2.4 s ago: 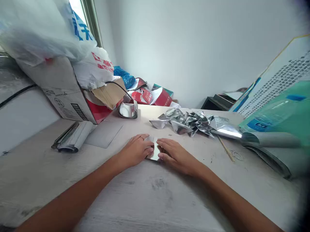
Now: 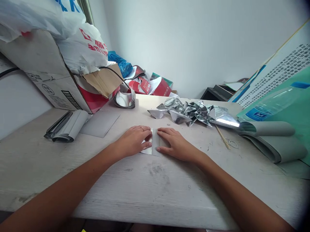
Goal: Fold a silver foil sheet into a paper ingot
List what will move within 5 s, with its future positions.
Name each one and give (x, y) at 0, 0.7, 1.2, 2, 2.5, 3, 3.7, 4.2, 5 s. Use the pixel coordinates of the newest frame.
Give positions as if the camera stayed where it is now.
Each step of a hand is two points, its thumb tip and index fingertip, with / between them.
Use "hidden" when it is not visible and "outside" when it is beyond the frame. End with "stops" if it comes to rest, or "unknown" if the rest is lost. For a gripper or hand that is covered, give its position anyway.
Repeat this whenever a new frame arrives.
left hand: (152, 143)/(151, 139) (154, 143)/(154, 137) (152, 143)/(154, 138) (152, 145)/(154, 137) (152, 146)/(153, 139) (152, 146)/(152, 141) (152, 147)/(153, 139) (152, 147)/(153, 139) (152, 150)/(152, 139)

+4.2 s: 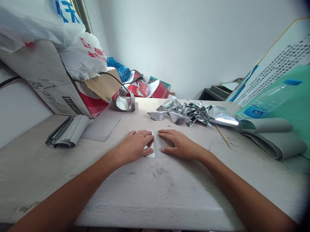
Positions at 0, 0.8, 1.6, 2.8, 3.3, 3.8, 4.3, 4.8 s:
left hand: (154, 148)/(154, 141) (155, 151)/(154, 141) (153, 151)/(154, 141) (154, 151)/(156, 134) (154, 147)/(154, 135) (151, 148)/(155, 135) (152, 148)/(154, 136) (148, 143)/(149, 135)
right hand: (161, 150)/(156, 134) (160, 150)/(157, 139) (160, 152)/(154, 151) (155, 150)/(151, 141) (154, 152)/(149, 134) (154, 151)/(150, 135) (153, 154)/(150, 136) (153, 155)/(149, 137)

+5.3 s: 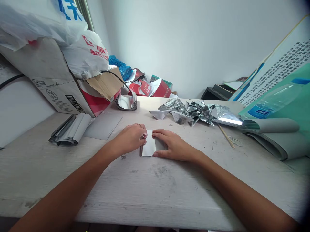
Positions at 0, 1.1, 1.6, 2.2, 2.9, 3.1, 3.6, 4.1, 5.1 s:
left hand: (147, 139)/(145, 141) (143, 138)/(141, 143) (143, 138)/(141, 142) (142, 139)/(141, 141) (143, 144)/(142, 140) (142, 144)/(142, 139) (143, 149)/(143, 136) (144, 154)/(143, 136) (148, 144)/(144, 142)
right hand: (153, 155)/(151, 137) (153, 155)/(151, 135) (153, 154)/(151, 135) (153, 154)/(151, 135) (153, 154)/(150, 135) (153, 155)/(151, 135) (154, 155)/(151, 135) (154, 156)/(151, 135) (161, 155)/(153, 140)

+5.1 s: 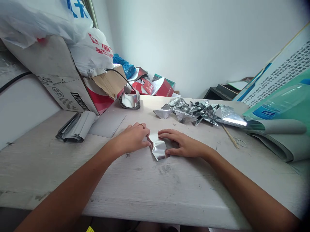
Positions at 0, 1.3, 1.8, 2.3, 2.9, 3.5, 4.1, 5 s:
silver foil sheet: (158, 146) (160, 138) (160, 138) (159, 136) stops
right hand: (165, 153)/(157, 138) (167, 142)/(166, 137) (169, 143)/(164, 130) (170, 142)/(169, 142) stops

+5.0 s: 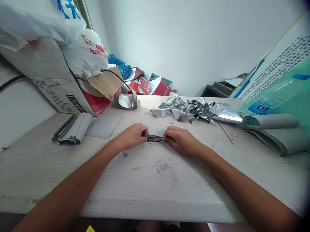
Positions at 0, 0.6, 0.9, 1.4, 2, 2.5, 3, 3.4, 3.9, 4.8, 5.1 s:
left hand: (146, 137)/(144, 139) (145, 136)/(143, 138) (146, 135)/(147, 135) (146, 136)/(144, 137) (146, 136)/(145, 138) (147, 135)/(143, 137) (148, 135)/(143, 138) (147, 135)/(145, 137) (143, 135)/(145, 138) (141, 136)/(144, 141) (139, 133)/(147, 138)

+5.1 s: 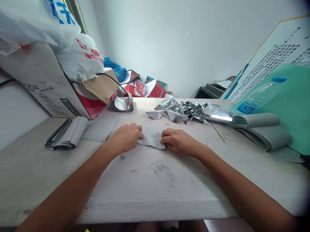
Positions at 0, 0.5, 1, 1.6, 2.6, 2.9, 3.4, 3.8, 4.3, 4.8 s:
silver foil sheet: (152, 138) (151, 142) (153, 141) (151, 142) (149, 141) (149, 142) stops
left hand: (136, 135)/(143, 140) (151, 140)/(145, 139) (153, 147)/(145, 133) (158, 147)/(146, 133) (158, 150)/(150, 132) (150, 145)/(148, 135) (150, 147)/(146, 138) (148, 146)/(146, 139) (145, 141)/(146, 138) (145, 143)/(143, 139)
right hand: (168, 143)/(165, 146) (164, 156)/(154, 157) (160, 143)/(158, 139) (156, 142)/(149, 136) (152, 148)/(144, 141) (153, 148)/(147, 131) (151, 150)/(149, 135) (150, 150)/(146, 140) (152, 146)/(145, 142) (150, 146)/(145, 141)

